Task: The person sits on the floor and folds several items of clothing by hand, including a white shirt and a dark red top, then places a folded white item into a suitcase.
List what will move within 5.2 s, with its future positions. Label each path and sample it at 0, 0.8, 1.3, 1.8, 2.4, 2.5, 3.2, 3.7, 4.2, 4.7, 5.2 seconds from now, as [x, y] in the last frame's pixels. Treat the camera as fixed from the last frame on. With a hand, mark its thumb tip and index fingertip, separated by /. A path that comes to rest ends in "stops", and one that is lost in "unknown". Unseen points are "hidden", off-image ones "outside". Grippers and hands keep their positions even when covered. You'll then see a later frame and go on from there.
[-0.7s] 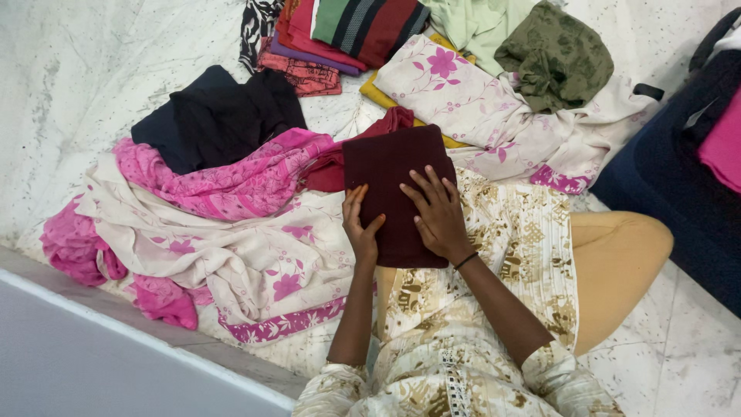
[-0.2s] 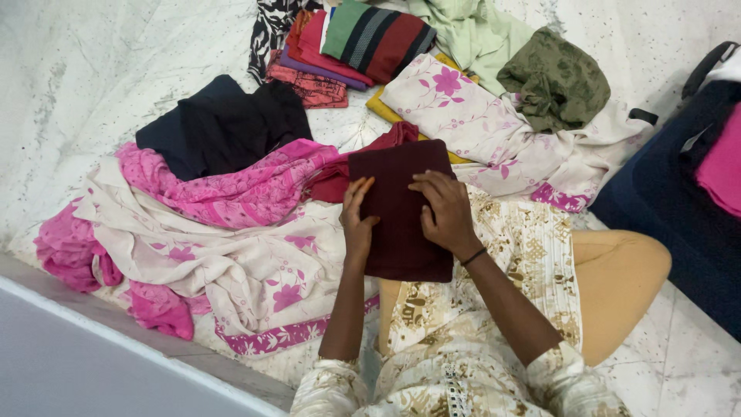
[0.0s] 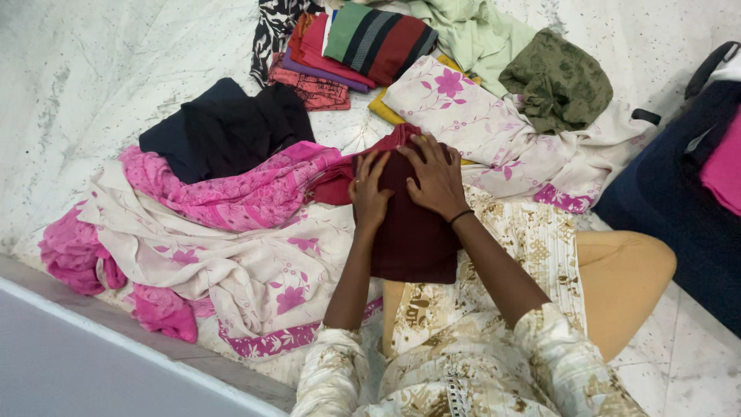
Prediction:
folded dark maroon top: [408, 217] [410, 215] [408, 220] [421, 149] [412, 207] [413, 205] [412, 196] [408, 200] [411, 212] stops
left hand: [391, 193]/[385, 154] [356, 190]/[341, 157] [355, 194]/[358, 142] [335, 163]/[341, 119] [340, 254]/[359, 230] [366, 232]/[376, 201] [411, 213]/[402, 185] [402, 222]/[388, 196] [374, 197]/[363, 157] [391, 201]/[388, 169] [362, 205]/[363, 174]
right hand: [410, 181]/[403, 149] [431, 172]/[444, 144] [435, 180]/[442, 154] [475, 132]/[497, 111] [495, 244]/[483, 240] [479, 218]/[470, 209] [415, 211]/[406, 178] [422, 221]/[421, 189] [423, 181]/[421, 146] [415, 182]/[410, 150] [439, 192]/[439, 158]

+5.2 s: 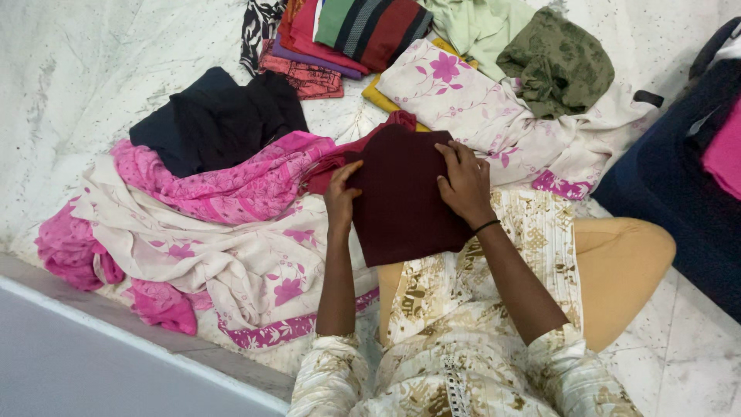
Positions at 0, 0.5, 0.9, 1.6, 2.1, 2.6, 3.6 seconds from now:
folded dark maroon top: [408, 197] [409, 194] [410, 185] [411, 187] [402, 186] [403, 179] [394, 184]
left hand: [360, 194]/[360, 162] [396, 177]/[394, 140] [397, 179]/[393, 142] [395, 182]/[392, 146] [386, 188]/[381, 158] [387, 191]/[381, 157] [371, 189]/[361, 154]
right hand: [438, 180]/[438, 144] [405, 173]/[406, 135] [405, 169]/[404, 133] [407, 173]/[404, 137] [414, 181]/[413, 145] [396, 187]/[389, 153] [395, 174]/[385, 141]

